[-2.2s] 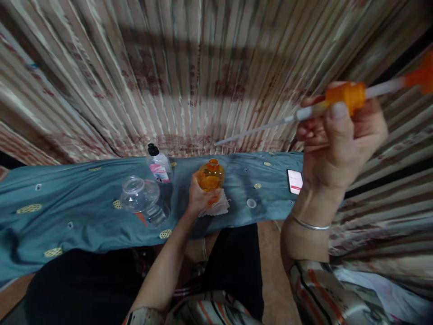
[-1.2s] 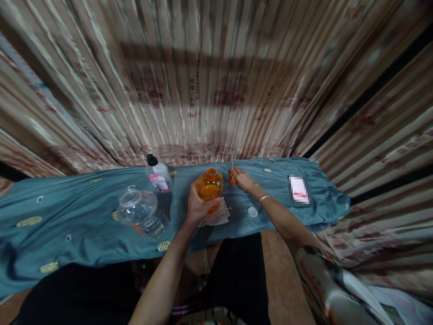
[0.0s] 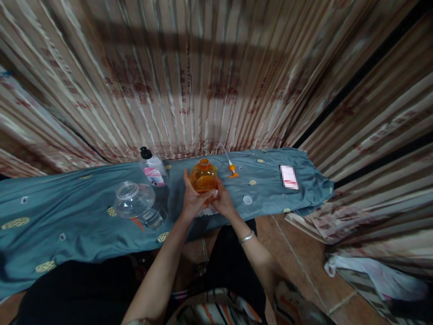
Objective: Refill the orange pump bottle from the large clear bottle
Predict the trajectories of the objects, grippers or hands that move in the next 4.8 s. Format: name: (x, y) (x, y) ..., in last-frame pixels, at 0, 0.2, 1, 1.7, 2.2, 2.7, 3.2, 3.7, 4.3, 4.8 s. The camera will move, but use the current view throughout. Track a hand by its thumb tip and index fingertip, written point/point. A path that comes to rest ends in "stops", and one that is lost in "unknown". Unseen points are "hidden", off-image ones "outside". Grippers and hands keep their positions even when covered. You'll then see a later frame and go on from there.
orange translucent bottle: (204, 179) (204, 179) (207, 184) (203, 185) (203, 185) (203, 185) (203, 185) (205, 183) (201, 189) (200, 190)
large clear bottle with orange and silver label: (139, 205) (139, 205) (144, 208) (148, 205) (152, 209) (158, 218) (161, 227) (161, 219) (160, 216) (153, 218)
left hand: (216, 189)/(188, 168) (213, 201)/(184, 177) (156, 219)/(144, 211) (155, 215)/(150, 212) (159, 221)/(157, 215) (135, 239)/(159, 228) (135, 245)/(151, 239) (135, 241)/(145, 230) (131, 238)/(139, 230) (118, 239)/(129, 233)
right hand: (203, 196)/(209, 174) (202, 195)/(209, 178) (200, 198)/(211, 184) (204, 209)/(220, 186) (139, 232)/(161, 181) unknown

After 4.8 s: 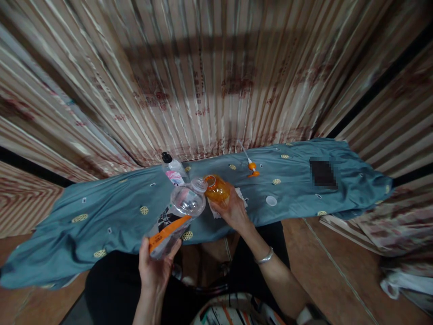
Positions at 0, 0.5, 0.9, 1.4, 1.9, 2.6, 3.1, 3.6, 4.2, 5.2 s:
large clear bottle with orange and silver label: (175, 218) (170, 226) (169, 226) (167, 227) (167, 229) (168, 225) stops
left hand: (148, 236)/(156, 230) (140, 247)/(141, 231) (154, 249)/(141, 232) (156, 256)/(136, 234) (158, 256)/(132, 236) (163, 251)/(132, 233) (164, 250)/(132, 232) (165, 250)/(132, 230) (166, 249)/(131, 229) (168, 249)/(131, 228)

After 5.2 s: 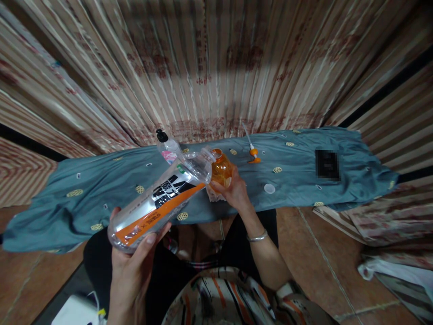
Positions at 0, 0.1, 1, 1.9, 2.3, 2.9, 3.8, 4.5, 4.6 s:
left hand: (158, 229)/(120, 207) (158, 229)/(121, 206) (161, 227)/(121, 205) (155, 233)/(117, 206) (150, 235)/(118, 207) (153, 234)/(119, 207) stops

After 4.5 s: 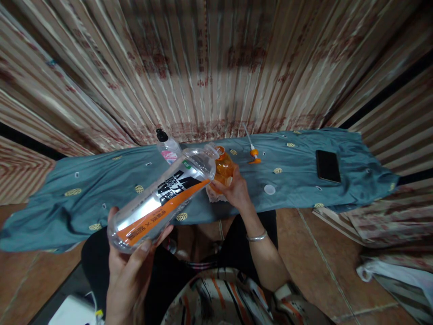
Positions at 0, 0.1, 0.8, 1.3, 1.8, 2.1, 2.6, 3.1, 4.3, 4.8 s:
left hand: (155, 235)/(117, 207) (154, 235)/(117, 207) (156, 234)/(116, 207) (157, 234)/(117, 207) (156, 230)/(140, 206) (155, 230)/(140, 207) (156, 231)/(142, 206) (156, 230)/(142, 207) (156, 230)/(144, 209) (155, 230)/(141, 206)

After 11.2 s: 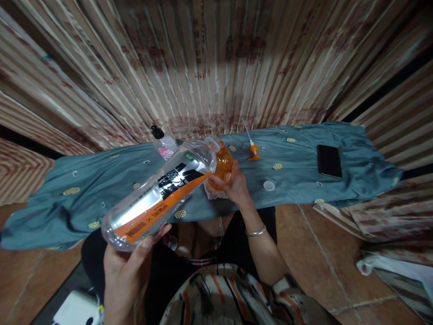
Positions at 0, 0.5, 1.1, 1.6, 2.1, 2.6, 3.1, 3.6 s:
large clear bottle with orange and silver label: (160, 194) (161, 193) (163, 194) (165, 194) (164, 198) (165, 201) stops
left hand: (154, 228)/(140, 210) (155, 228)/(139, 208) (155, 227)/(140, 206) (157, 228)/(140, 206) (155, 229)/(139, 209) (161, 232)/(140, 208) stops

